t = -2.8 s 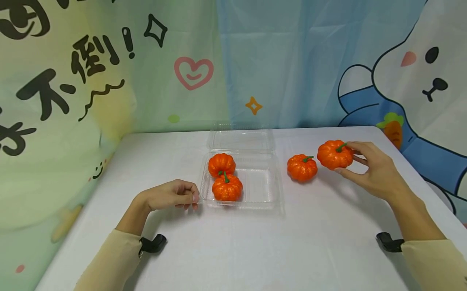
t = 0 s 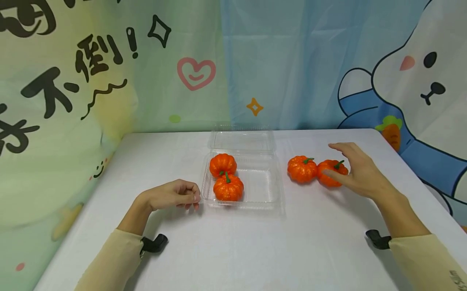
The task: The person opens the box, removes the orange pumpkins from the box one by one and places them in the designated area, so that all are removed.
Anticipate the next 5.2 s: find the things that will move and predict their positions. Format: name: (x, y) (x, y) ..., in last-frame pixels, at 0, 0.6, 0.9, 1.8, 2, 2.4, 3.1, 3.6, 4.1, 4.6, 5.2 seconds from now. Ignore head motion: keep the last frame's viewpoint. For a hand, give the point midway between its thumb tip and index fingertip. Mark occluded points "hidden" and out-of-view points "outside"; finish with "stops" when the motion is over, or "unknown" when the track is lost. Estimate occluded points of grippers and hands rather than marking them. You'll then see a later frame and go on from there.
right hand: (329, 160) (310, 161) (301, 161) (278, 166) (271, 166) (260, 169) (247, 178) (240, 185) (236, 187) (235, 186) (241, 183)

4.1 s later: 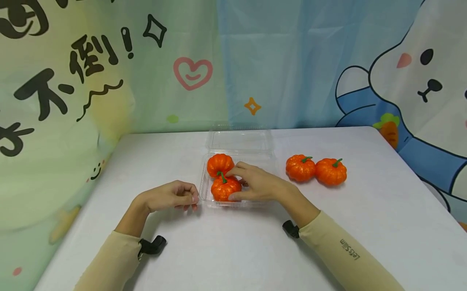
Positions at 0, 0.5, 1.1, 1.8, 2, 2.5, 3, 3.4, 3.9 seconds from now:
small orange pumpkin: (226, 189) (225, 189) (233, 186) (249, 173) (255, 167) (268, 161) (290, 154) (306, 149) (325, 147)
right hand: (234, 187) (233, 186) (239, 183) (254, 172) (261, 166) (276, 161) (297, 157) (314, 152) (333, 151)

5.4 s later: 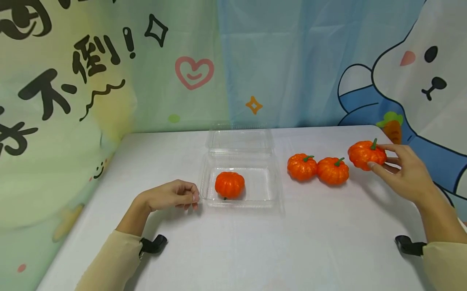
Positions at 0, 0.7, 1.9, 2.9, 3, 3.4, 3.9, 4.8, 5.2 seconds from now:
small orange pumpkin: (366, 155) (366, 168) (359, 171) stops
right hand: (373, 156) (372, 165) (373, 158) (330, 151) (323, 150) (304, 152) (279, 156) (244, 170) (236, 184)

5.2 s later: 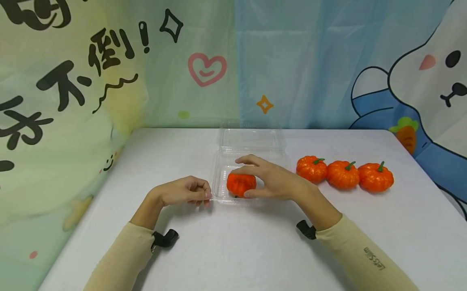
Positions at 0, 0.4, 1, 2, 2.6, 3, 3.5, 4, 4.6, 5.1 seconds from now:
small orange pumpkin: (241, 184) (241, 184) (245, 181) (255, 178) (252, 174) (259, 166) (273, 158) (291, 151) (319, 146) (348, 144)
right hand: (244, 184) (244, 191) (245, 186) (254, 179) (254, 176) (263, 168) (278, 161) (297, 154) (322, 149) (349, 148)

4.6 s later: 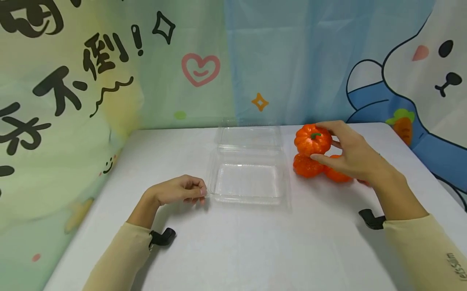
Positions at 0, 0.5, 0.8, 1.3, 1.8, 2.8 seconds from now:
small orange pumpkin: (313, 141) (342, 138) (356, 140) (372, 143) (389, 146) (416, 159)
right hand: (317, 144) (344, 141) (357, 142) (373, 144) (393, 146) (423, 155)

